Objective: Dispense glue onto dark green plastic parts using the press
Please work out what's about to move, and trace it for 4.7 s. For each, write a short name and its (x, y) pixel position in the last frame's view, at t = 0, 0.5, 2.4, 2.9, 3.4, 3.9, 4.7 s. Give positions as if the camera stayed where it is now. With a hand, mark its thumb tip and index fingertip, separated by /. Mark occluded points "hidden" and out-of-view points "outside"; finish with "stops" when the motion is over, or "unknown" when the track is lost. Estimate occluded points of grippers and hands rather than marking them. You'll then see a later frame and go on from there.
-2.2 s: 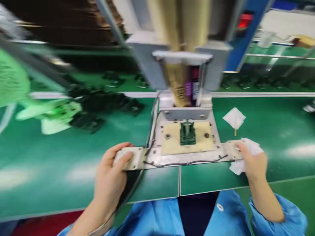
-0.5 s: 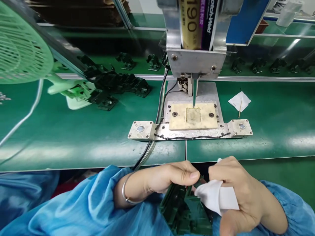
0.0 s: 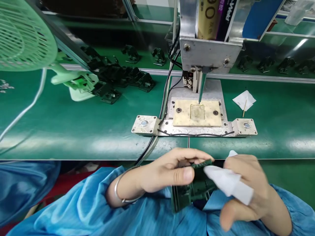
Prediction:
white wiping cloth: (229, 182) (220, 195) (253, 148) (254, 146) (256, 146) (256, 147) (249, 134)
dark green plastic part: (193, 186) (197, 169) hidden hidden hidden hidden hidden
dark green plastic part: hidden hidden hidden (151, 107) (165, 103) (196, 113) (196, 111)
left hand: (200, 181)/(213, 167) (200, 202)/(188, 150) unknown
right hand: (226, 235)/(227, 190) (213, 182)/(217, 200) (250, 140)/(248, 141) (250, 139)/(248, 144) (251, 138)/(247, 141) (250, 138)/(247, 140) (242, 121)/(244, 120)

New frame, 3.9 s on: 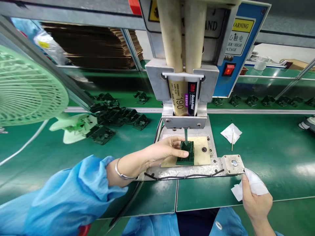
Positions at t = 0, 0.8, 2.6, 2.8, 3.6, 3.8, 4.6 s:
white wiping cloth: (251, 186) (242, 171) (244, 170) stops
left hand: (189, 155)/(187, 144) (140, 158)/(140, 151) (135, 162)/(136, 156) stops
right hand: (243, 176)/(242, 176) (232, 156)/(235, 153) (234, 158)/(239, 158) stops

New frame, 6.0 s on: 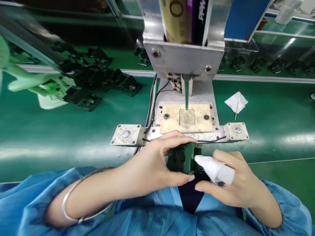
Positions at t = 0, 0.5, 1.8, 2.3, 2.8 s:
white wiping cloth: (216, 170) hidden hidden hidden (245, 144)
dark green plastic part: (185, 159) (185, 177) hidden hidden hidden
left hand: (194, 176)/(200, 147) (182, 199)/(181, 166) unknown

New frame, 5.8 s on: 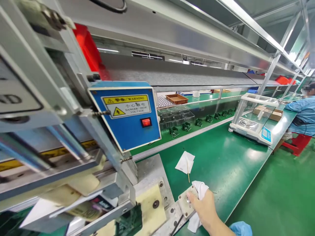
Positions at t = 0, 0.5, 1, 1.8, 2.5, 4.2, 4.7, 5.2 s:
white wiping cloth: (198, 200) (199, 194) (204, 199) (206, 197) (206, 198) hidden (207, 190) (205, 200)
right hand: (188, 191)/(189, 187) (189, 192)/(191, 192) (191, 194)/(196, 187) (194, 192)/(201, 188) (195, 192)/(201, 187) unknown

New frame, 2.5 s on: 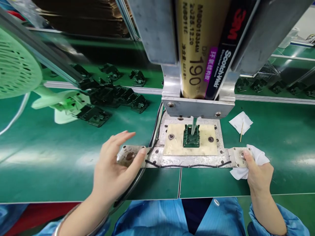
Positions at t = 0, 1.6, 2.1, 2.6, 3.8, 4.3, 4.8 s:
dark green plastic part: hidden hidden hidden (173, 157) (191, 137) stops

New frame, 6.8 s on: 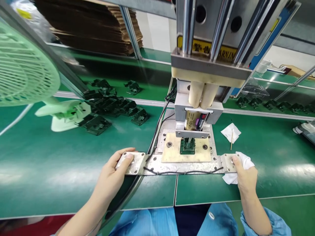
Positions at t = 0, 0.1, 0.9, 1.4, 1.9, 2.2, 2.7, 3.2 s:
white wiping cloth: (240, 167) (240, 167) (241, 167) (240, 167) (240, 167) (248, 204) outside outside
dark green plastic part: (188, 146) (188, 146) (188, 146) (188, 146) (181, 171) outside outside (186, 216)
left hand: (136, 152)/(136, 152) (136, 152)/(136, 151) (134, 153)/(135, 151) (186, 155)/(180, 131) (191, 156)/(188, 165) (190, 198)/(187, 232) outside outside/(181, 201)
right hand: (233, 155)/(234, 157) (233, 155)/(235, 157) (233, 156)/(235, 156) (233, 156)/(235, 157) (232, 155)/(234, 155) (250, 227)/(231, 205) unknown

